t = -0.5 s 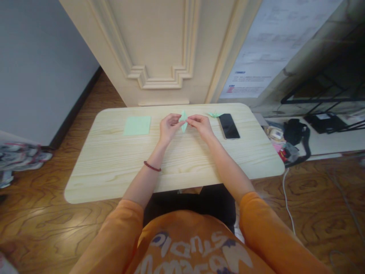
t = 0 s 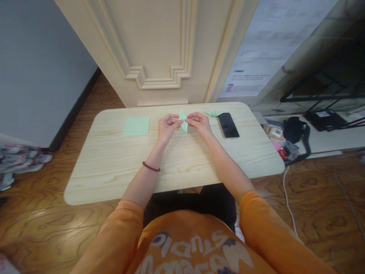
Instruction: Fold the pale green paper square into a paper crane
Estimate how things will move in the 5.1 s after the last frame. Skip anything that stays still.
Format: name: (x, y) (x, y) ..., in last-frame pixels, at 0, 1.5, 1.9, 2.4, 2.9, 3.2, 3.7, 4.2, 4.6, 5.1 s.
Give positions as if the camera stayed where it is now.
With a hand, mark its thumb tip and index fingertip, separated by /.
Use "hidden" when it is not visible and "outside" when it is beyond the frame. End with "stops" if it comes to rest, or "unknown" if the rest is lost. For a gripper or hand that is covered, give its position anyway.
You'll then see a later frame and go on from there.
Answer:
partly folded pale green origami paper: (183, 121) (181, 129) (181, 129) (181, 128) (185, 124) (184, 123) (181, 121) (182, 122) stops
right hand: (184, 119)/(188, 118) (180, 126)/(183, 123) (179, 128)/(181, 126) (179, 129)/(182, 125) (182, 124)/(186, 121) (184, 120)/(184, 119) (185, 120)/(183, 118) (184, 121)/(185, 122) (183, 122)/(184, 124) (183, 122)/(185, 125)

